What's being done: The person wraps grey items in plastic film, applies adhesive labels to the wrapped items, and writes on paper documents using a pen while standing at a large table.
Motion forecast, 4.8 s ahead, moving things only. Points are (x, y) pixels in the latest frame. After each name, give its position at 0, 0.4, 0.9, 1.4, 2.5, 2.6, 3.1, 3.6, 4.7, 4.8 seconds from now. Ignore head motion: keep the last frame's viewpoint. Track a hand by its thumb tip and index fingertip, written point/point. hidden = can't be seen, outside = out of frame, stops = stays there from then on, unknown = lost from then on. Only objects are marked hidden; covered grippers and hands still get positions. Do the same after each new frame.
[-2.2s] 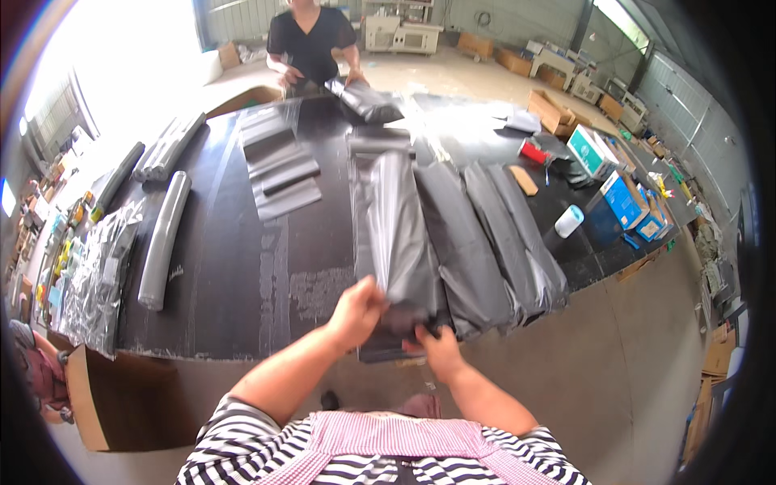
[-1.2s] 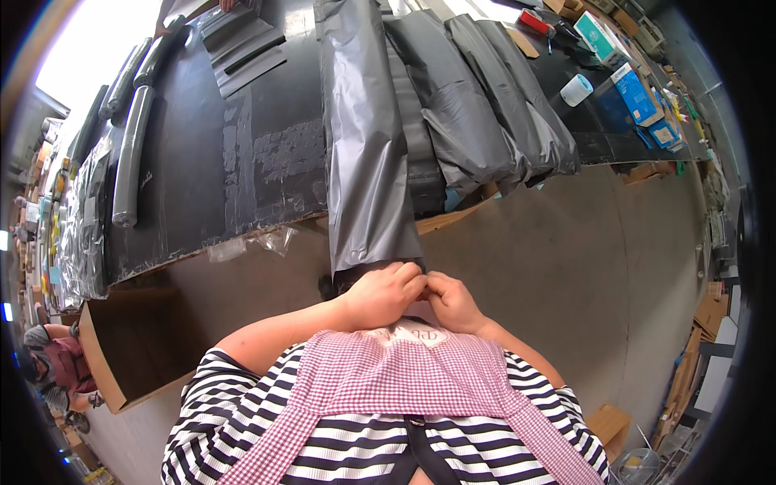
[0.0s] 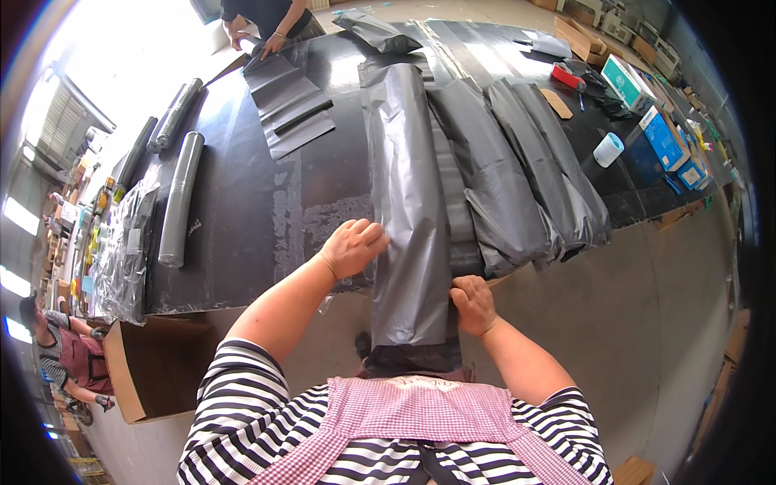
grey plastic-wrapped package: (410, 212) (412, 209) (399, 210) (398, 199) (398, 196) (399, 190) (429, 184) (467, 181) (454, 174) (454, 174)
grey plastic mailer bag: hidden hidden hidden hidden hidden hidden (382, 91) (401, 154) (299, 165) (304, 161)
left hand: (372, 250)/(386, 240) (381, 248)/(391, 241) (351, 260)/(363, 249) (378, 270)/(393, 264) (383, 238)/(376, 219) (410, 243)/(400, 209) (381, 207)/(372, 196) (408, 178)/(392, 179) (202, 234)/(204, 219) (204, 238)/(212, 222)
right hand: (455, 301)/(451, 293) (457, 301)/(455, 294) (454, 286)/(448, 280) (444, 266)/(443, 272) (444, 216)/(456, 209) (425, 224)/(438, 195) (450, 191)/(460, 173) (472, 187)/(501, 157) (333, 273)/(331, 255) (323, 268)/(322, 252)

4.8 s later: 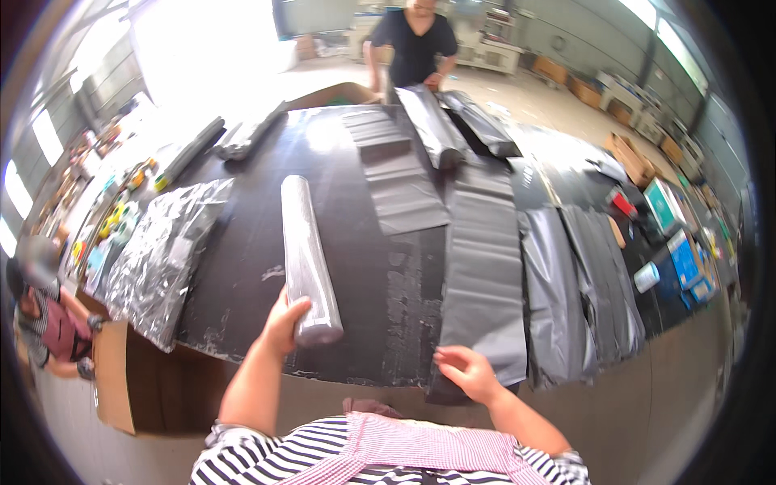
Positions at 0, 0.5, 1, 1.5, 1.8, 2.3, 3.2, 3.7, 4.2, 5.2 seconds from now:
grey roll in clear film: (308, 258) (526, 349) (548, 407) (524, 424) (510, 423) (486, 373) (476, 369) hidden hidden hidden
grey plastic mailer bag: (483, 276) (467, 279) (468, 281) (484, 281) (488, 284) (489, 239) (488, 264) (479, 338) (486, 326) (473, 318)
left hand: (306, 306)/(307, 285) (428, 343)/(440, 326) (427, 338)/(436, 326) (460, 342)/(459, 337) (481, 338)/(481, 334) (483, 260)/(483, 258) (467, 321)/(467, 311) (465, 429)/(465, 422) (447, 449)/(445, 444) (414, 426)/(409, 415)
right hand: (440, 365)/(438, 349) (531, 360)/(523, 343) (545, 462)/(542, 420) outside/(529, 439) (504, 481)/(528, 437) (473, 394)/(499, 359) (504, 342)/(504, 325) (498, 392)/(494, 379) (471, 442)/(465, 433) (458, 442)/(454, 441)

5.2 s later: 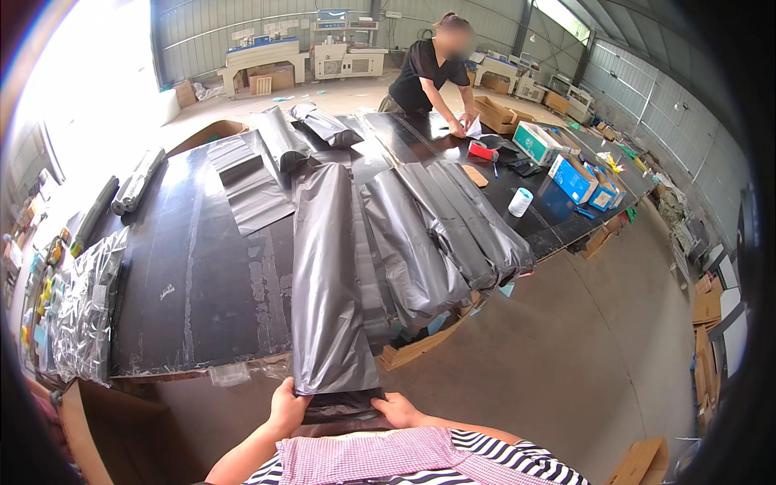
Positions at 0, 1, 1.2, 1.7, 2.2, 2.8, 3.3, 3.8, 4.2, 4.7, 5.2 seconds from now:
grey plastic mailer bag: (327, 279) (323, 301) (321, 300) (324, 294) (325, 267) (331, 267) (336, 252) (329, 250) (348, 269) (392, 244) (387, 246)
left hand: (311, 393)/(303, 384) (359, 422)/(368, 408) (341, 404)/(341, 404) (227, 368)/(223, 346) (313, 322)/(325, 318) (305, 287)/(306, 300) (358, 295)/(353, 280) (311, 326)/(310, 312) (258, 337)/(258, 332) (275, 329)/(277, 321) (313, 292)/(313, 303)
right hand: (370, 404)/(367, 405) (374, 413)/(372, 412) (379, 415)/(379, 414) (383, 367)/(384, 352) (366, 330)/(358, 328) (376, 279)/(379, 295) (364, 275)/(376, 259) (337, 283)/(362, 241) (354, 273)/(362, 251) (397, 268)/(411, 223) (393, 269)/(408, 226)

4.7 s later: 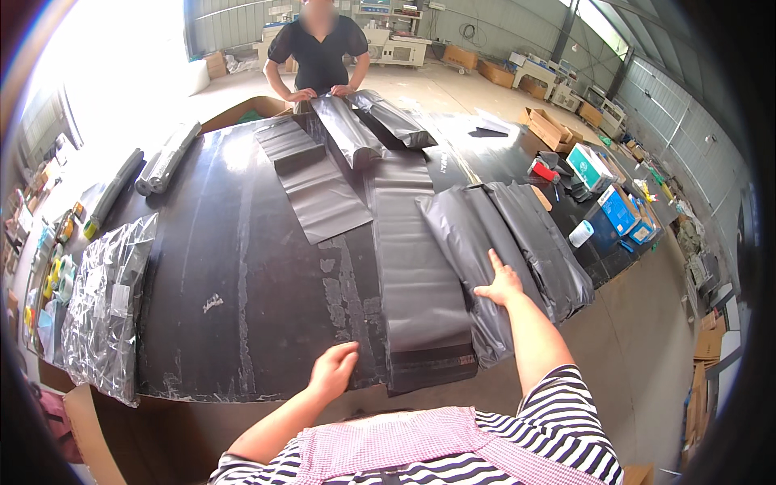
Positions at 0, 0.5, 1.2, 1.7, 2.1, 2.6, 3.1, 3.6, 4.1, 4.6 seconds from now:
grey plastic-wrapped package: (507, 242) (507, 242) (507, 242) (507, 242) (507, 242) (507, 242) (507, 242) (507, 242) (499, 267) (501, 276)
grey plastic mailer bag: (475, 267) (471, 268) (469, 270) (473, 267) (473, 267) (473, 267) (473, 267) (473, 267) (465, 279) (459, 288)
stack of grey mailer bags: (418, 273) (418, 273) (418, 273) (420, 264) (417, 269) (412, 179) (401, 186) (404, 175) stops
grey plastic-wrapped package: (531, 249) (531, 249) (531, 249) (531, 249) (531, 249) (531, 249) (531, 249) (531, 249) (528, 261) (534, 267)
grey plastic-wrapped package: (552, 246) (552, 246) (552, 246) (552, 246) (552, 246) (552, 246) (552, 246) (552, 246) (544, 255) (552, 268)
grey plastic-wrapped package: (570, 245) (570, 245) (570, 245) (570, 245) (570, 245) (570, 245) (570, 245) (570, 245) (558, 243) (569, 264)
left hand: (355, 355)/(354, 344) (396, 314)/(387, 321) (397, 340)/(409, 335) (390, 362)/(402, 354) (392, 313)/(385, 319) (360, 195)/(380, 211) (391, 233)/(406, 217) (430, 244)/(425, 231) (476, 273)/(440, 245) (468, 284)/(439, 249)
right hand: (478, 292)/(496, 247) (475, 293)/(494, 250) (476, 292)/(494, 252) (445, 323)/(463, 298) (445, 316)/(447, 314) (458, 188)/(431, 203) (466, 293)/(471, 253) (537, 243)/(550, 225) (547, 262)/(563, 256) (557, 272)/(568, 270)

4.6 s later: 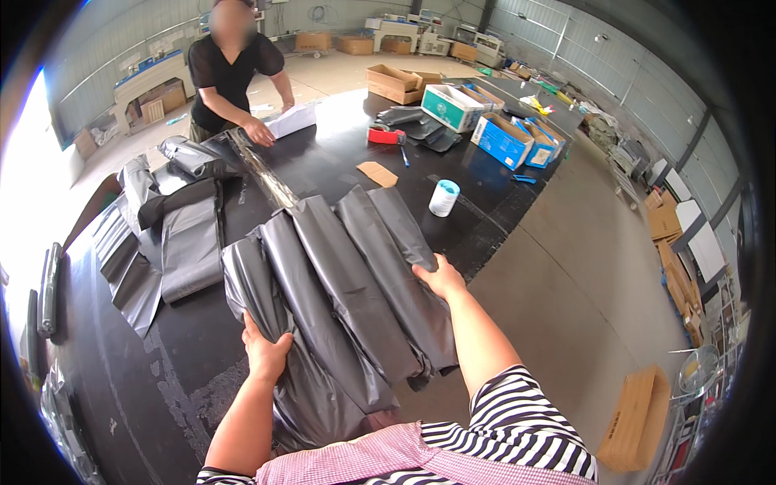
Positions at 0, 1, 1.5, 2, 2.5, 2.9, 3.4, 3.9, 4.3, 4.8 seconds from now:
grey plastic-wrapped package: (321, 315) (307, 323) (311, 299) (320, 334) stops
grey plastic mailer bag: (279, 346) (279, 367) (266, 361) (259, 361) (262, 352) (274, 369) stops
grey plastic-wrapped package: (418, 261) (444, 251) (444, 251) (444, 251) (444, 251) (430, 246) (436, 241) stops
roll of white labels on blue backing: (444, 198) (453, 219) (459, 237) (459, 234) (487, 222) (466, 253) (512, 247) (467, 328) (458, 326) (464, 316)
white printed label: hidden hidden hidden hidden hidden hidden hidden hidden (444, 325) (475, 226)
left hand: (288, 337)/(242, 310) (288, 369)/(236, 351) (324, 309)/(274, 289) (285, 356)/(251, 339) (273, 348)/(239, 333) (456, 267)/(401, 251) (487, 260)/(484, 222) (466, 332)/(450, 324) (462, 346)/(452, 332) (464, 343)/(457, 327)
right hand: (416, 268)/(437, 254) (462, 220)/(460, 221) (464, 246)/(464, 240) (466, 244)/(467, 238) (491, 231)/(491, 229) (468, 262)/(472, 258) (512, 242)/(509, 237) (498, 313)/(486, 284) (476, 336)/(471, 318) (492, 206)/(484, 215)

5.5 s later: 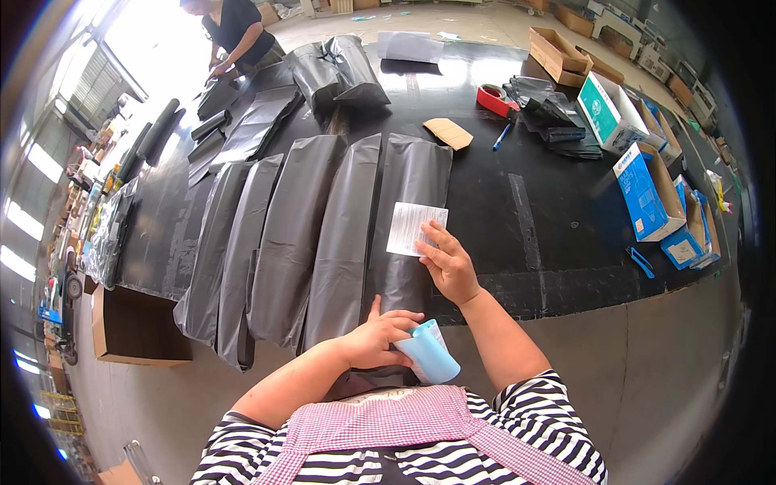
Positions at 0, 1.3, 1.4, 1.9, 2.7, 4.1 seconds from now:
roll of white labels on blue backing: (427, 350) (393, 294) (392, 298) (357, 307) (396, 321) (301, 267)
white printed label: hidden (392, 288) (391, 291) (379, 255) (357, 225) (313, 228)
left hand: (400, 355)/(414, 348) (379, 306)/(390, 292) (382, 314)/(390, 297) (345, 327)/(349, 317) (384, 334)/(385, 326) (294, 284)/(306, 279)
right hand: (425, 256)/(419, 244) (398, 318)/(400, 290) (398, 315)/(401, 285) (386, 239)/(390, 250) (358, 248)/(351, 233) (309, 288)/(297, 260)

